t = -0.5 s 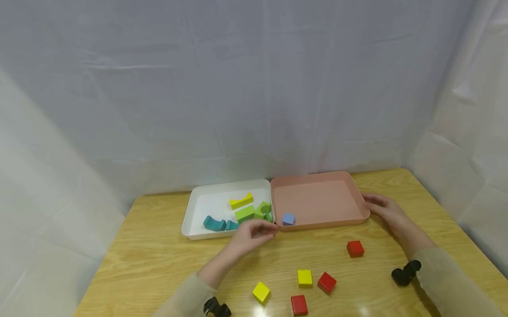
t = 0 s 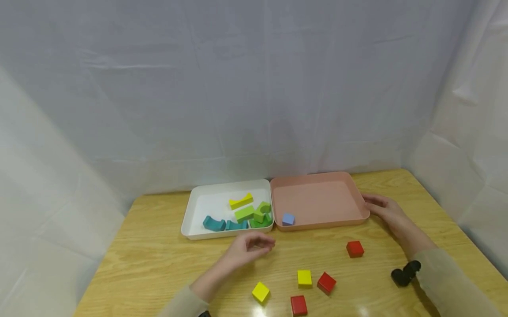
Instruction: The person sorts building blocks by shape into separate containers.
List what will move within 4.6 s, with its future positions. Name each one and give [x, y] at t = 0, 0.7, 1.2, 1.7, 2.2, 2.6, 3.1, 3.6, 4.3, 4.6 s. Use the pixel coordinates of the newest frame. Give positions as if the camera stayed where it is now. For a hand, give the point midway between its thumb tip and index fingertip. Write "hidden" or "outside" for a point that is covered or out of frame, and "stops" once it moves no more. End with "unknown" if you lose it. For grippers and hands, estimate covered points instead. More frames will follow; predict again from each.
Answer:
yellow cube: [261, 292] [261, 292] [261, 292] [261, 292] [261, 292] [262, 291] [263, 291] [263, 285] [263, 280] [264, 277]
left hand: [265, 242] [257, 256] [256, 265] [257, 272] [257, 284] [257, 283] [257, 283] [257, 278] [257, 270] [256, 267]

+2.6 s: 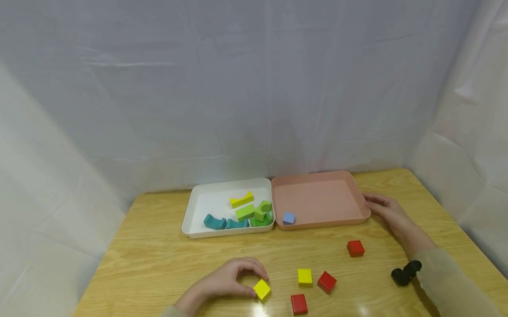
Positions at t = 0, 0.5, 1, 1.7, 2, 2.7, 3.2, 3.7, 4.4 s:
yellow cube: [263, 290] [264, 289] [263, 284] [263, 278] [264, 275] [264, 263] [268, 257] [271, 249] hidden
left hand: [257, 282] [258, 281] [257, 277] [258, 268] [257, 265] [257, 253] [261, 248] [263, 240] unknown

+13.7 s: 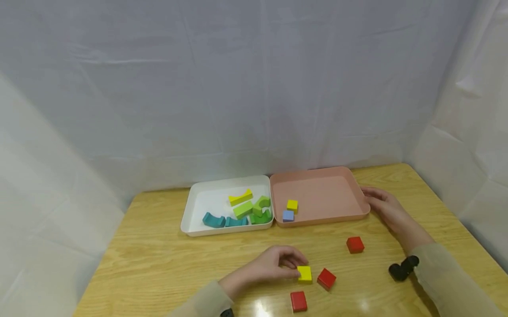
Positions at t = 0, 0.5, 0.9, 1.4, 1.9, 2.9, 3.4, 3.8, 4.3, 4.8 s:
yellow cube: [305, 275] [305, 275] [305, 275] [305, 274] [305, 274] [303, 270] [303, 269] [303, 267] [304, 262] [303, 257]
left hand: [296, 264] [296, 267] [297, 269] [297, 268] [296, 267] [295, 263] [295, 262] [294, 259] [295, 254] [295, 249]

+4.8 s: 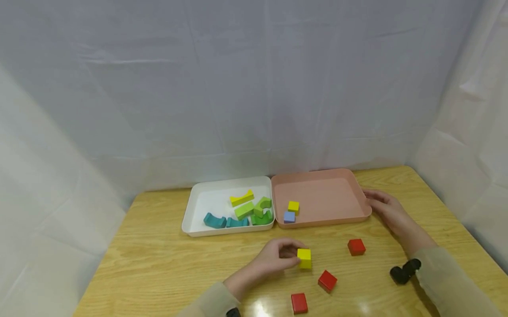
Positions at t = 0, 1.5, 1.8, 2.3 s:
yellow cube: [304, 259] [308, 242] [310, 235] hidden
left hand: [296, 250] [299, 234] [300, 227] unknown

